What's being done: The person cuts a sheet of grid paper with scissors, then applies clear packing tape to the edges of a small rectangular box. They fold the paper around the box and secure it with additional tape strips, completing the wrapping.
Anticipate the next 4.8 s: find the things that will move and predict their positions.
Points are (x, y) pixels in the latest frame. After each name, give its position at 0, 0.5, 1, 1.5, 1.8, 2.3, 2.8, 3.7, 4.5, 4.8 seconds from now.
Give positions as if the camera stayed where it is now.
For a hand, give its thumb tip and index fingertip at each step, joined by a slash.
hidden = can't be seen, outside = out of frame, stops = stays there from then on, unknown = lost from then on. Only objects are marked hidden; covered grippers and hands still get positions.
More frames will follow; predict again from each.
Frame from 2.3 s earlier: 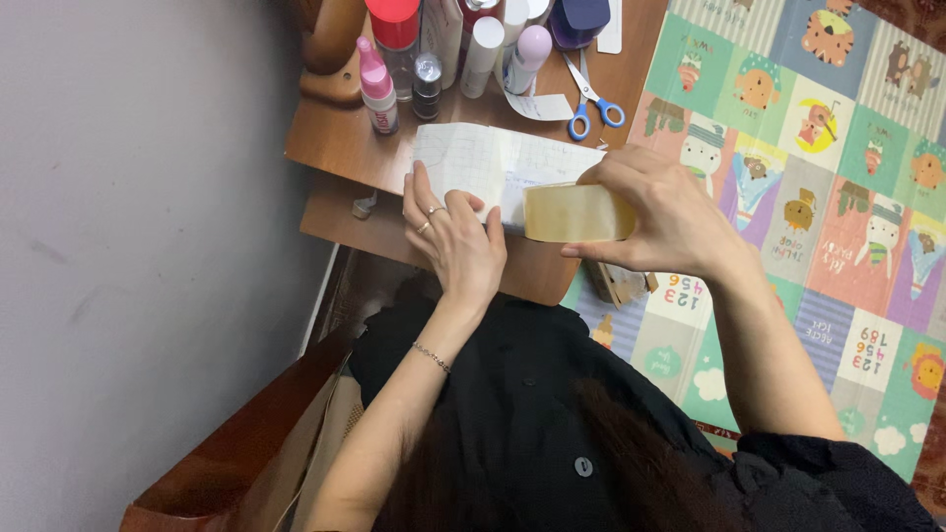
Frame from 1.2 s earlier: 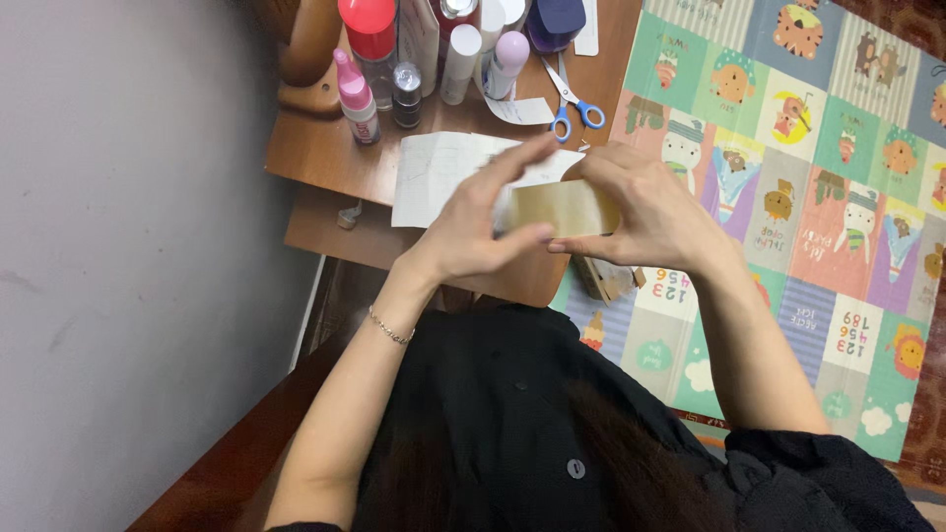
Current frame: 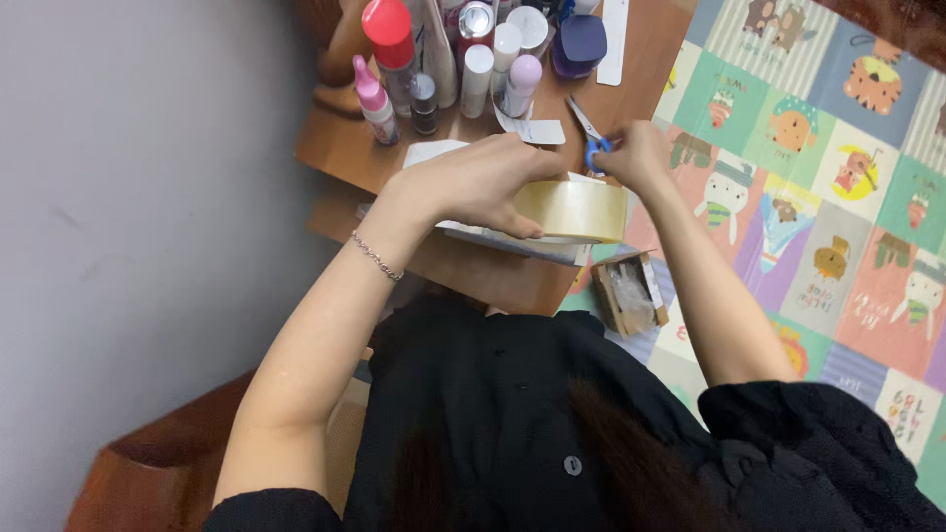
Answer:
roll of clear packing tape: (571, 211) (587, 203) (587, 208) (582, 208) (579, 208) (578, 207) (578, 207) (575, 211) (591, 223) (589, 223)
blue-handled scissors: (594, 137) (648, 307) (513, 314) (511, 283) (505, 275) (506, 275) (503, 258) (634, 336) (568, 142) (572, 134)
left hand: (532, 233)/(555, 178) (552, 225)/(579, 173) (554, 225)/(564, 176) (553, 225)/(565, 177) (549, 227)/(565, 177) (550, 226)/(564, 176) (549, 224)/(563, 174) (546, 231)/(561, 182) (549, 247)/(571, 197) (562, 246)/(590, 168)
right hand: (596, 159)/(608, 144) (650, 348)/(627, 309) (499, 328)/(513, 319) (501, 300)/(506, 292) (496, 293)/(502, 285) (497, 292)/(505, 293) (494, 271)/(499, 271) (623, 350)/(626, 321) (580, 151)/(590, 144) (591, 211)/(584, 214)

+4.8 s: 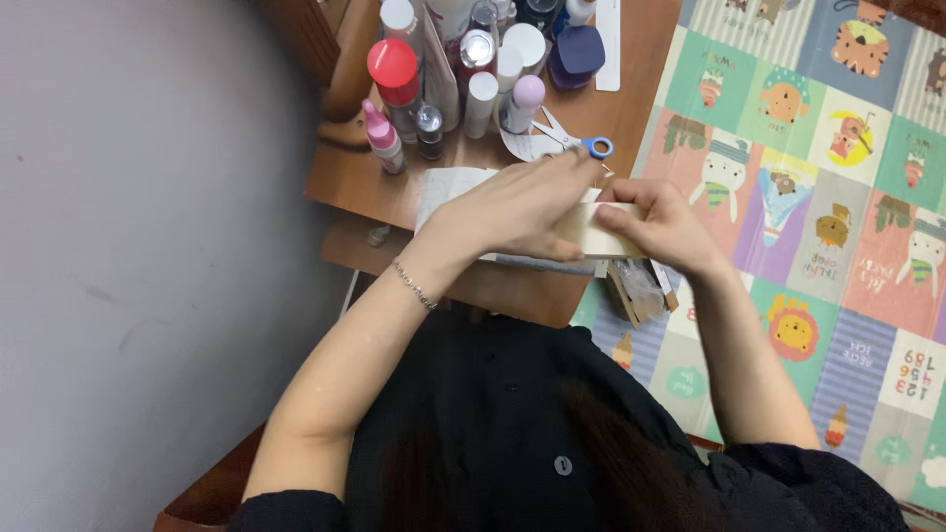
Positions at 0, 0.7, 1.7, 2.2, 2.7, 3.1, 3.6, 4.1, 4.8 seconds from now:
roll of clear packing tape: (602, 231) (673, 153) (596, 131) (587, 132) stops
small cardboard box with white grid paper: (507, 222) (507, 222) (507, 222) (507, 222) (498, 228) (500, 183) (501, 187) (516, 166) (500, 169)
left hand: (579, 254)/(596, 175) (527, 290)/(531, 232) (508, 243)/(482, 182) (414, 260)/(404, 265) (488, 245)/(452, 236) (487, 239)/(438, 154) (466, 231)/(447, 129) (474, 199)/(412, 133) (527, 244)/(431, 162)
right hand: (602, 213)/(595, 216) (757, 120)/(712, 121) (568, 169)/(591, 153) (551, 170)/(559, 161) (523, 207)/(535, 188) (550, 219)/(561, 176) (526, 241)/(560, 170) (505, 237)/(565, 179) (515, 257)/(522, 221)

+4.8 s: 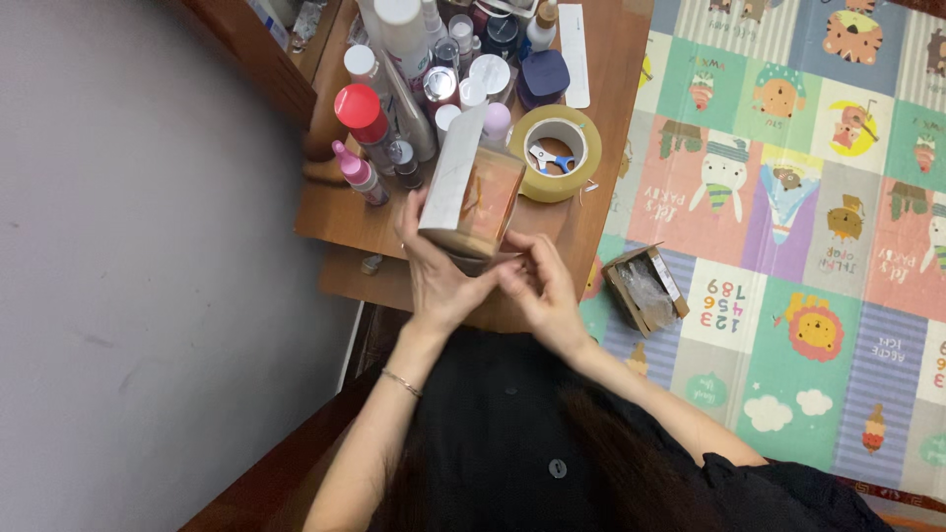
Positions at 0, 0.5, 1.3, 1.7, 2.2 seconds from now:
small cardboard box with white grid paper: (475, 192) (493, 208) stops
left hand: (511, 259)/(408, 194) (480, 260)/(419, 151) (493, 270)/(417, 179) (506, 255)/(424, 166) (503, 247)/(415, 156)
right hand: (501, 272)/(505, 237) (544, 189)/(529, 132) (567, 204)/(539, 173) (558, 199)/(515, 189) (528, 187)/(547, 126)

